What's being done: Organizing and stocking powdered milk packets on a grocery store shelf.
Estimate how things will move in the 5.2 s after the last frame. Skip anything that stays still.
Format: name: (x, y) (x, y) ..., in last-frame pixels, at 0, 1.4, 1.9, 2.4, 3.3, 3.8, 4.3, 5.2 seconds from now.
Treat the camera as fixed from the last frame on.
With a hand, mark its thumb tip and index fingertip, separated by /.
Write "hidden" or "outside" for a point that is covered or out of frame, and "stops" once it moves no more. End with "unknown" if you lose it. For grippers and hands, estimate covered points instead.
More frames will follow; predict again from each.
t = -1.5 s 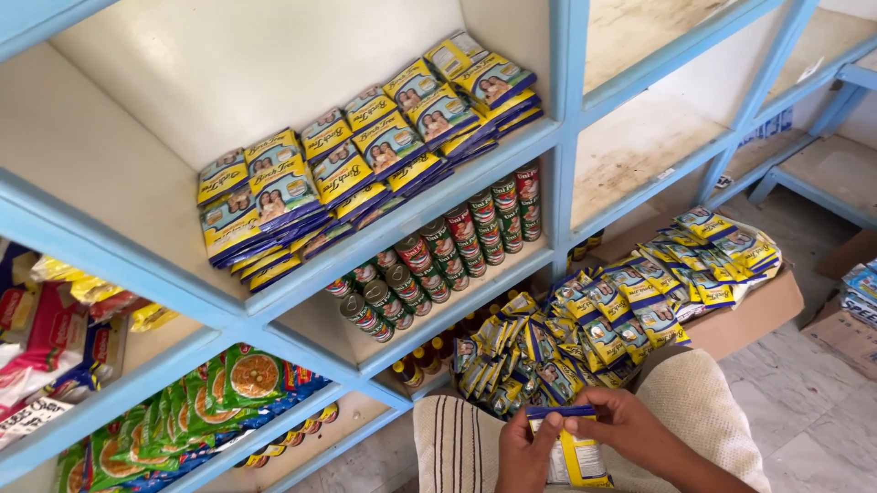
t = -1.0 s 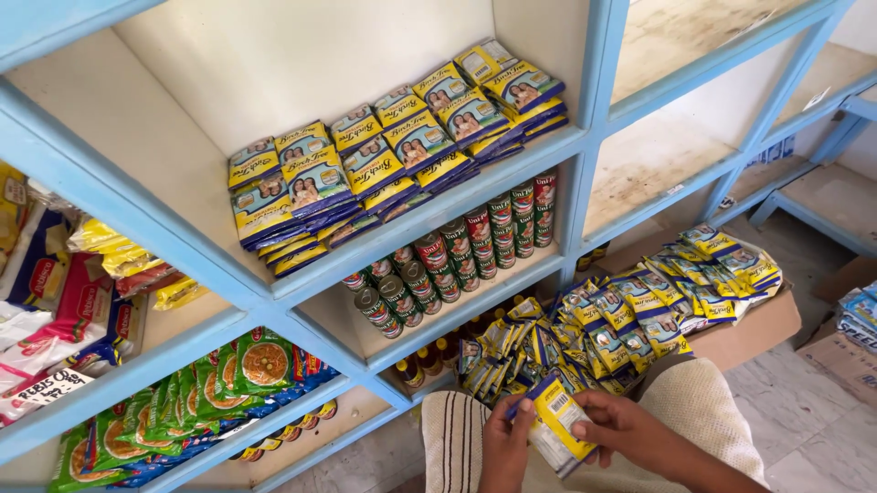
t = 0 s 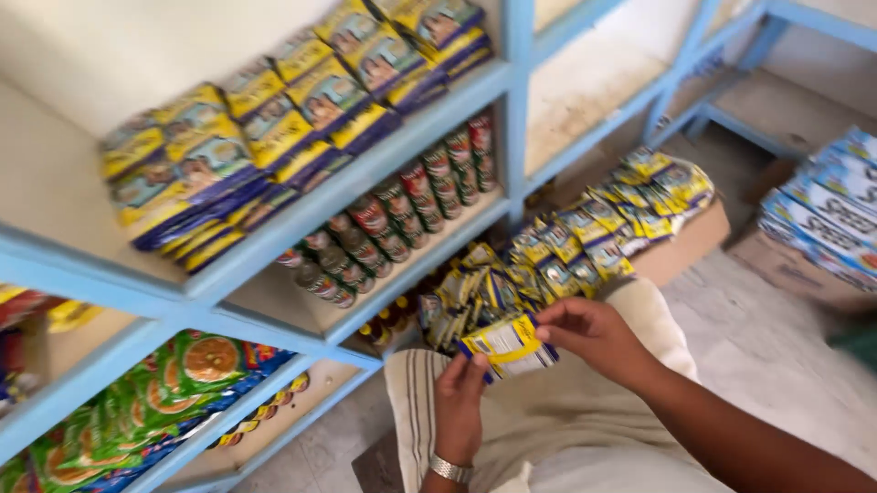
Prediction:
yellow and blue Birch Tree milk twin packet: (507, 348) (518, 344) (519, 338) (523, 341) (515, 360) (495, 382) (511, 388) (486, 364)
left hand: (481, 361)/(489, 351) (518, 380)/(507, 373) (483, 361)/(479, 333) (513, 377)/(495, 336) (452, 353)/(470, 351) (450, 353)/(472, 352) (493, 372)/(490, 352) (467, 360)/(463, 351)
right hand: (545, 337)/(539, 328) (539, 327)/(520, 316) (544, 323)/(526, 290) (537, 315)/(530, 303) (554, 362)/(520, 320) (532, 365)/(508, 330) (531, 385)/(531, 376) (525, 365)/(517, 352)

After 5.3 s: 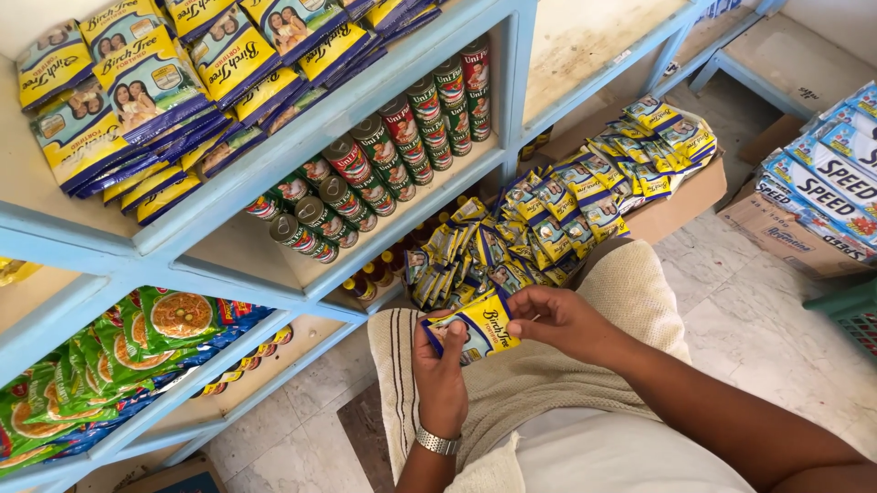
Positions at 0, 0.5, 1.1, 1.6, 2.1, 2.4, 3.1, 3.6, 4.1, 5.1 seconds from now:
yellow and blue Birch Tree milk twin packet: (473, 329) (500, 334) (490, 344) (501, 335) (480, 283) (485, 248) (460, 21) outside outside outside
left hand: (456, 324)/(451, 315) (489, 336)/(461, 295) (472, 330)/(469, 326) (490, 342)/(473, 300) (480, 304)/(463, 284) (470, 271)/(470, 263) (439, 98)/(413, 66) (444, 54)/outside (445, 48)/outside (443, 47)/outside
right hand: (514, 326)/(506, 315) (524, 325)/(517, 312) (521, 324)/(522, 313) (519, 325)/(512, 308) (517, 305)/(519, 252) (524, 264)/(522, 222) (504, 46)/(491, 3) outside outside outside

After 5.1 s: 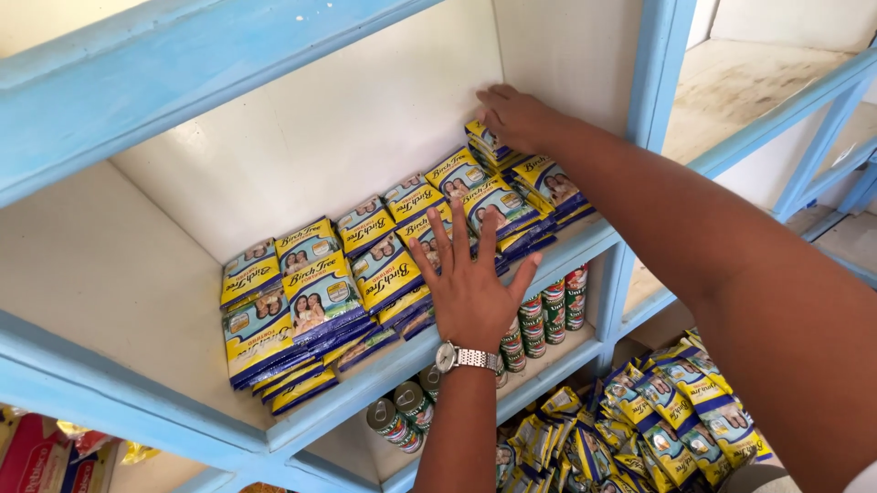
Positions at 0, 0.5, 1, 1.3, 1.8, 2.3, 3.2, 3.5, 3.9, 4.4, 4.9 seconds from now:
yellow and blue Birch Tree milk twin packet: (486, 137) (503, 130) hidden hidden hidden hidden hidden hidden hidden hidden hidden
yellow and blue Birch Tree milk twin packet: hidden hidden hidden (594, 461) (598, 468) outside outside outside outside outside outside
left hand: (535, 255)/(487, 210) (516, 253)/(479, 234) (484, 245)/(459, 218) (488, 242)/(459, 213) (499, 253)/(455, 228) outside/(590, 478) outside outside outside outside outside
right hand: (481, 115)/(480, 96) (553, 243)/(525, 208) (652, 417)/(634, 393) (613, 465)/(602, 435) (617, 477)/(605, 447) outside/(653, 471) (688, 473)/(671, 430) (705, 491)/(693, 434) (687, 487)/(675, 436) (664, 456)/(653, 409) (653, 490)/(620, 471)

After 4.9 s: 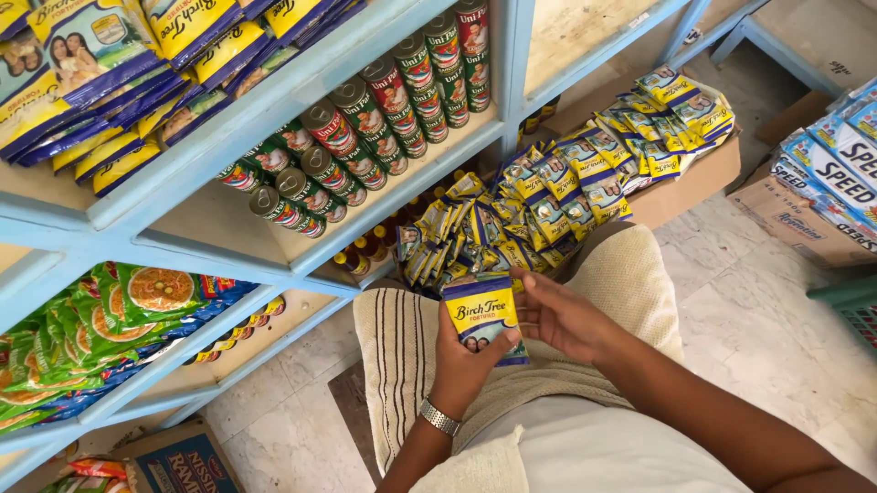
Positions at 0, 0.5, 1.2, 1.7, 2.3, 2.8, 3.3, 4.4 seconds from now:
yellow and blue Birch Tree milk twin packet: (484, 319) (481, 329) (471, 303) (476, 305) (492, 298) (506, 302) (503, 304) (535, 299)
left hand: (514, 332)/(478, 288) (445, 305)/(459, 298) (435, 291)/(438, 268) (425, 293)/(432, 272) (458, 303)/(438, 279) (450, 313)/(452, 291) (466, 309)/(457, 292) (485, 316)/(479, 297)
right hand: (527, 282)/(507, 272) (512, 340)/(506, 318) (512, 337)/(508, 341) (527, 316)/(517, 319) (550, 294)/(543, 283) (566, 290)/(559, 285) (563, 288)/(551, 278) (593, 267)/(587, 249)

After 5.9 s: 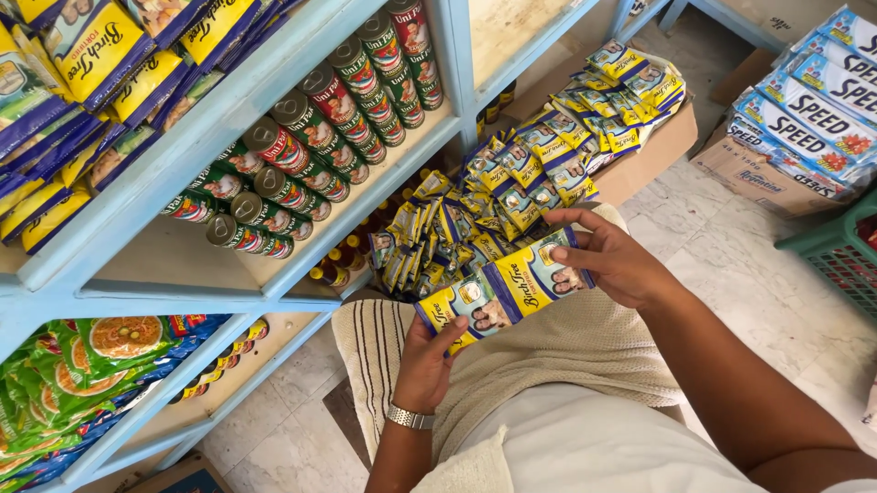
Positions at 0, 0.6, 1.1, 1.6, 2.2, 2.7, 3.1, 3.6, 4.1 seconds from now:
yellow and blue Birch Tree milk twin packet: (504, 289) (474, 304) (540, 293) (490, 307) (492, 336) (488, 311) (492, 332) stops
left hand: (464, 321)/(453, 289) (466, 314)/(456, 284) (509, 335)/(498, 291) (488, 321)/(473, 288) (481, 321)/(474, 316) (481, 314)/(475, 295) (486, 338)/(489, 327) (467, 316)/(475, 307) (479, 320)/(472, 305)
right hand: (554, 249)/(543, 222) (517, 296)/(509, 252) (541, 273)/(521, 231) (515, 322)/(497, 291) (510, 309)/(500, 301) (507, 305)/(496, 280) (501, 333)/(498, 295) (498, 331)/(493, 285) (503, 320)/(484, 297)

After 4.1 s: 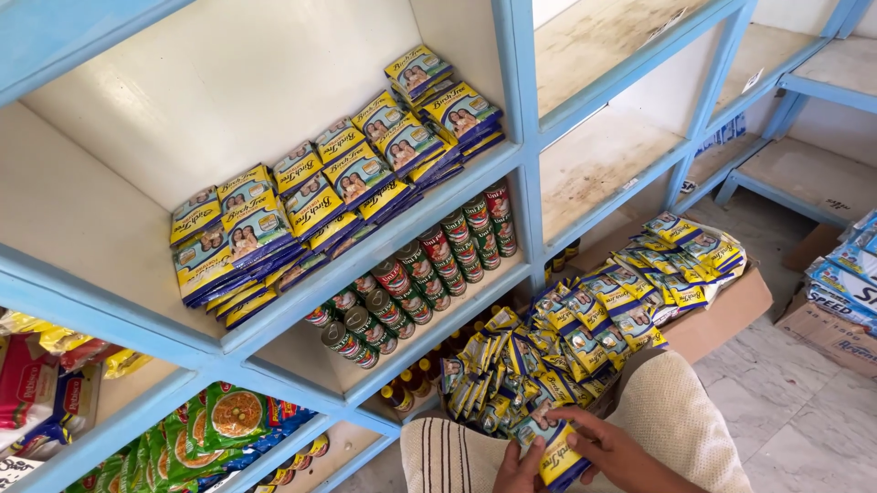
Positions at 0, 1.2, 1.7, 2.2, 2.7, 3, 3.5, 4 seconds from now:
yellow and blue Birch Tree milk twin packet: (551, 446) (536, 394) (532, 366) (457, 144) (433, 111) (431, 111) (433, 101) (441, 115)
left hand: (542, 439)/(534, 424) (531, 423)/(504, 389) (522, 390)/(507, 357) (451, 177)/(434, 147) (446, 137)/(431, 109) (452, 153)/(432, 107) (425, 107)/(426, 80) (450, 118)/(447, 88)
right hand: (567, 438)/(548, 412) (569, 392)/(558, 363) (564, 370)/(546, 355) (484, 168)/(465, 140) (467, 126)/(454, 118) (460, 119)/(450, 104) (458, 124)/(445, 109) (457, 124)/(451, 115)

